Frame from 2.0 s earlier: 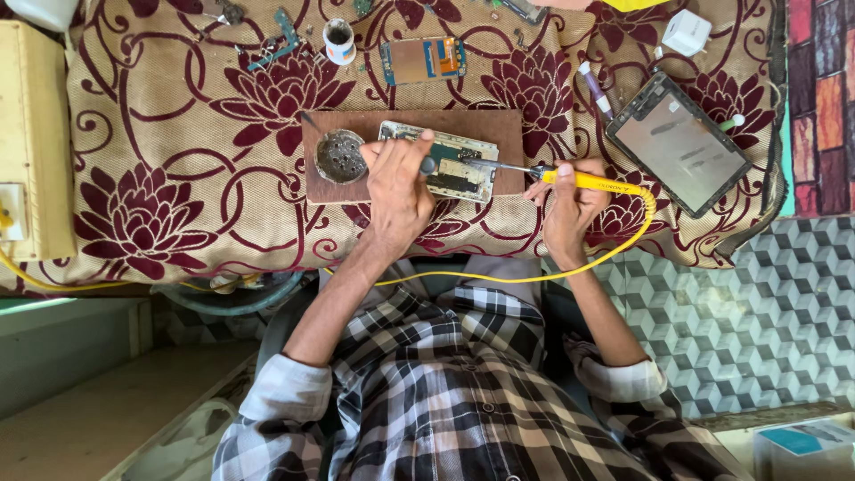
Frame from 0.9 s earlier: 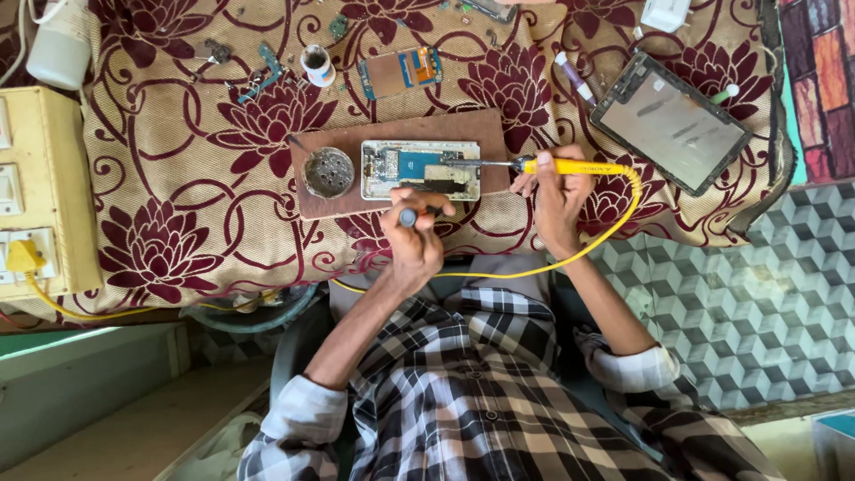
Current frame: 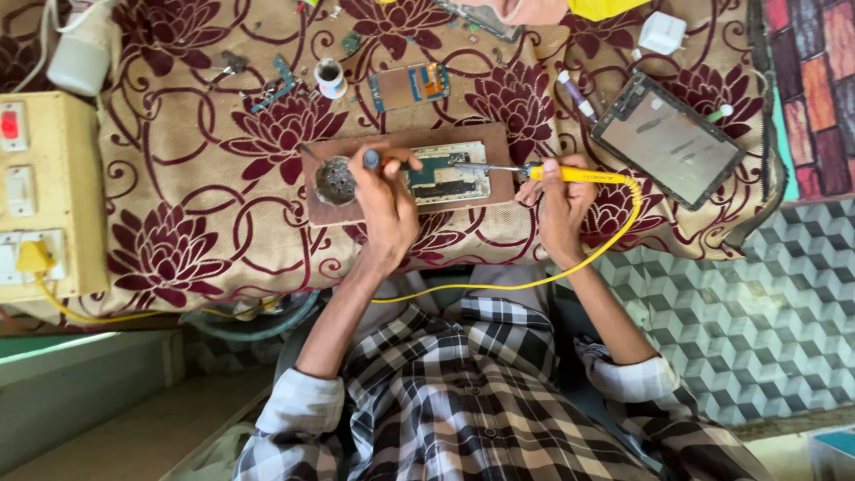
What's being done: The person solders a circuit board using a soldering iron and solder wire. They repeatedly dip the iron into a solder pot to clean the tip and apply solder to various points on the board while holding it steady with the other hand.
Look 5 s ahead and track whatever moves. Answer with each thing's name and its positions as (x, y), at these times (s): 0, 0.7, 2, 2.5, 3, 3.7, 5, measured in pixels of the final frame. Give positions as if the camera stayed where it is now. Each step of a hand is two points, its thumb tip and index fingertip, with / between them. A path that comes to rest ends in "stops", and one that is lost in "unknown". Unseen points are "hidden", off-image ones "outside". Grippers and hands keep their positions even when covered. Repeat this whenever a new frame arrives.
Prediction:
small screwdriver with grey cap: (375, 159) (391, 180) (399, 184) (399, 182) (394, 181) (400, 182) (408, 182)
left hand: (387, 160)/(382, 142) (402, 176)/(397, 165) (405, 184)/(412, 175) (405, 184)/(412, 177) (402, 185)/(407, 175) (408, 185)/(414, 177) (408, 195)/(420, 182)
right hand: (551, 161)/(546, 169) (554, 161)/(548, 170) (564, 165)/(552, 170) stops

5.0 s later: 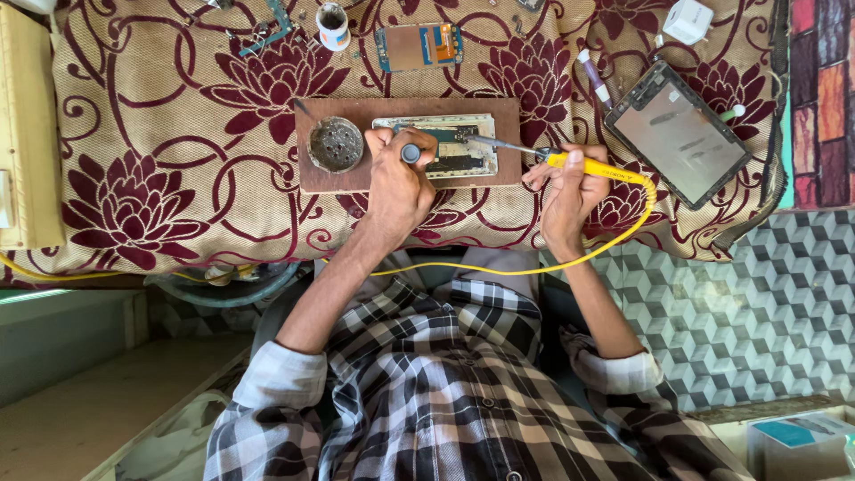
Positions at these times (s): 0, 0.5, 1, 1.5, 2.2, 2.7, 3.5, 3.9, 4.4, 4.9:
small screwdriver with grey cap: (412, 154) (412, 153) (412, 155) (411, 159) (410, 157) (414, 160) (423, 160) (428, 165) (431, 163) (407, 275)
left hand: (409, 168)/(425, 155) (410, 169)/(426, 153) (410, 172)/(423, 157) (411, 169)/(422, 160) (411, 171)/(422, 159) (412, 168)/(427, 159) (416, 172)/(432, 163) (421, 178)/(436, 166) (422, 180)/(435, 166) (422, 240)/(419, 251)
right hand: (579, 155)/(564, 152) (575, 151)/(561, 148) (566, 157)/(555, 151) (567, 159)/(557, 154) (575, 158)/(564, 157) (572, 160)/(558, 156) (567, 156)/(557, 152) (571, 157)/(563, 152) (623, 152)/(592, 167) (604, 175)/(580, 171)

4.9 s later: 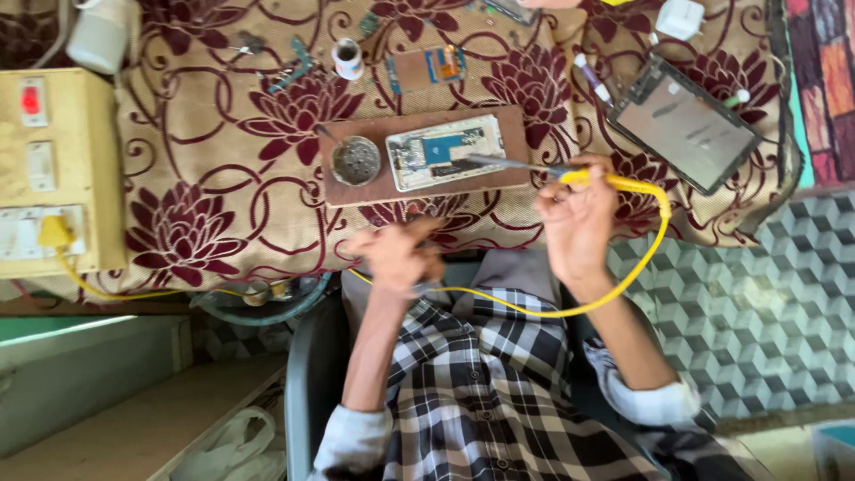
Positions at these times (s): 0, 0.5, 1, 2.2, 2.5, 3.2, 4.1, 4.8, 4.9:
yellow soldering iron: (590, 179) (448, 194) (411, 194) (412, 195) (411, 196) (406, 210) (579, 161) (578, 154) (574, 156)
small screwdriver with grey cap: (422, 278) (254, 195) (281, 172) (293, 174) (311, 177) (317, 174) (340, 199) (440, 174) (459, 184)
left hand: (435, 245)/(433, 254) (248, 197)/(260, 181) (275, 167)/(287, 166) (303, 174)/(304, 167) (323, 191)/(318, 172) (329, 190)/(324, 167) (344, 195)/(353, 181) (423, 173)/(439, 153) (448, 176)/(453, 165)
right hand: (602, 173)/(580, 171) (433, 194)/(436, 177) (399, 193)/(393, 174) (396, 196)/(391, 174) (395, 197)/(390, 176) (388, 207)/(384, 184) (581, 153)/(568, 142) (576, 155)/(569, 139) (572, 153)/(563, 137)

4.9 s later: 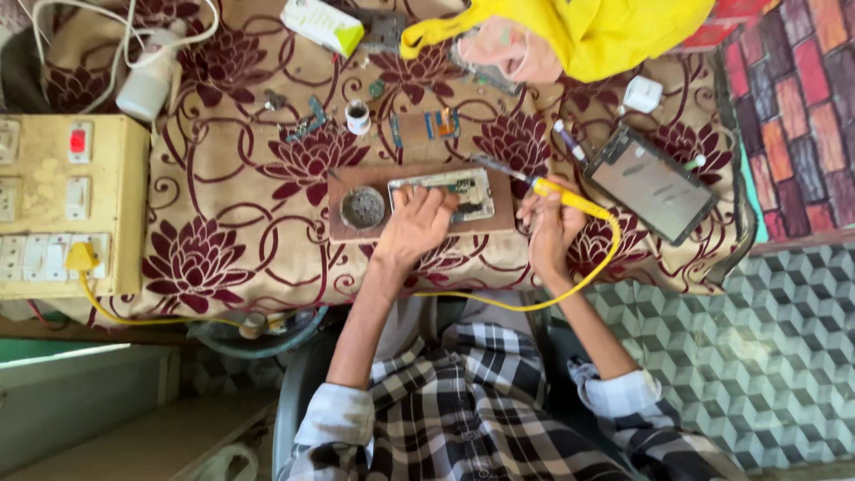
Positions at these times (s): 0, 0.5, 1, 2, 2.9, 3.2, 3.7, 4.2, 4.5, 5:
small screwdriver with grey cap: (454, 214) (387, 186) (426, 201) (388, 193) (394, 196) (404, 202) (407, 203) (412, 206) stops
left hand: (444, 207)/(449, 197) (390, 195)/(403, 179) (414, 203)/(425, 183) (393, 187)/(395, 173) (398, 202)/(402, 168) (404, 206)/(413, 172) (407, 203)/(417, 172) (411, 207)/(421, 174) (413, 206)/(426, 174) (416, 202)/(426, 173)
right hand: (555, 189)/(547, 176) (554, 188)/(542, 184) (554, 186)/(541, 185) (552, 187)/(541, 192) (555, 189)/(540, 192) (557, 190)/(543, 190) (551, 190)/(538, 192) (560, 192)/(547, 193) stops

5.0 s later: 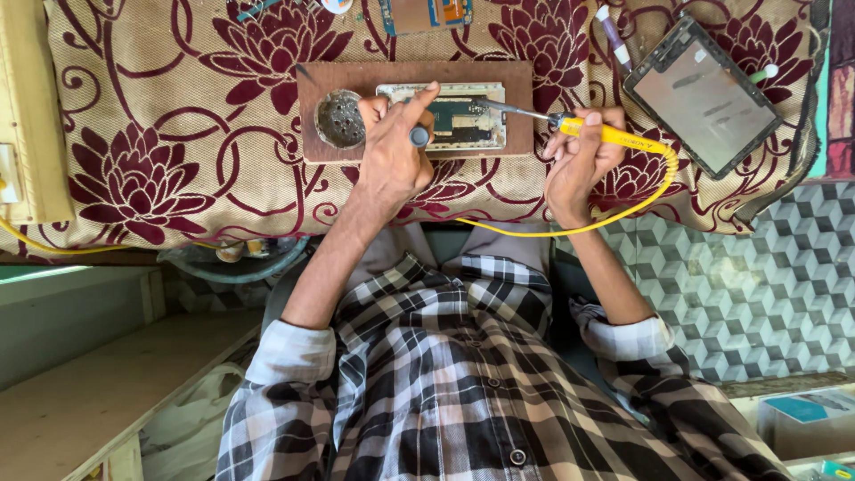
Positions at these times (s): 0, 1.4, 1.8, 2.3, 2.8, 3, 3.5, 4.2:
yellow soldering iron: (598, 132) (601, 130) (599, 126) (592, 138) (608, 134) (611, 136) (620, 152) (646, 205)
small screwdriver with grey cap: (419, 136) (415, 132) (388, 144) (408, 150) (422, 183) (411, 198) (270, 208) hidden
left hand: (416, 127)/(431, 88) (412, 137)/(431, 87) (397, 123)/(407, 94) (412, 135)/(416, 103) (425, 164)/(418, 159) (425, 176)/(408, 186) (243, 184)/(239, 162) (390, 164)/(294, 134)
right hand: (598, 117)/(583, 120) (597, 112)/(583, 119) (594, 108)/(581, 118) (591, 114)/(577, 123) (610, 122)/(596, 119) (622, 130)/(606, 118) (650, 146)/(621, 169) (680, 190)/(644, 227)

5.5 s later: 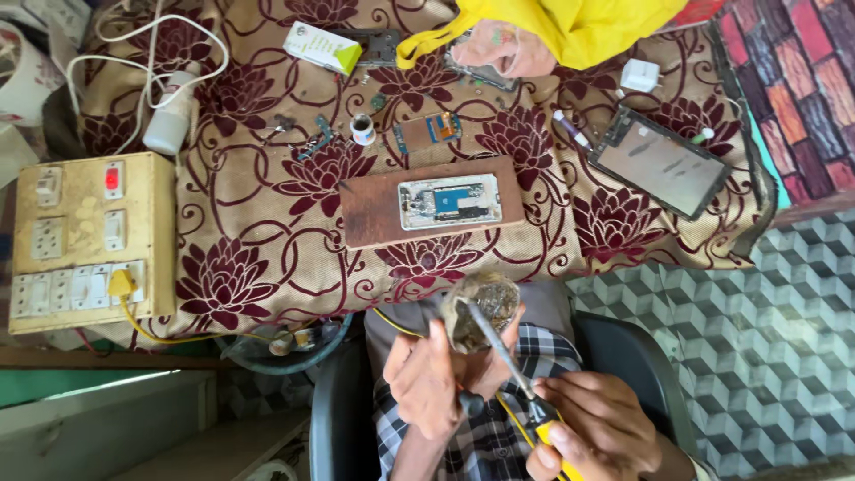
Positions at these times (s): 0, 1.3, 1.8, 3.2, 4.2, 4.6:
yellow soldering iron: (545, 422) (578, 417) (568, 418) (552, 411) stops
small screwdriver with grey cap: (466, 400) (471, 413) (454, 408) (445, 409) (446, 404) (436, 400)
round metal solder tin: (481, 310) (486, 322) (465, 322) (459, 325) (460, 314) (450, 309)
left hand: (497, 328)/(436, 316) (486, 359)/(456, 336) (462, 362)/(445, 342) (447, 362)/(440, 347) (458, 350)/(434, 332) (458, 337)/(417, 324)
right hand: (551, 442)/(567, 422) (595, 452)/(602, 421) (592, 452)/(591, 411) (572, 445)/(575, 412) (585, 428)/(582, 403) (575, 430)/(576, 407)

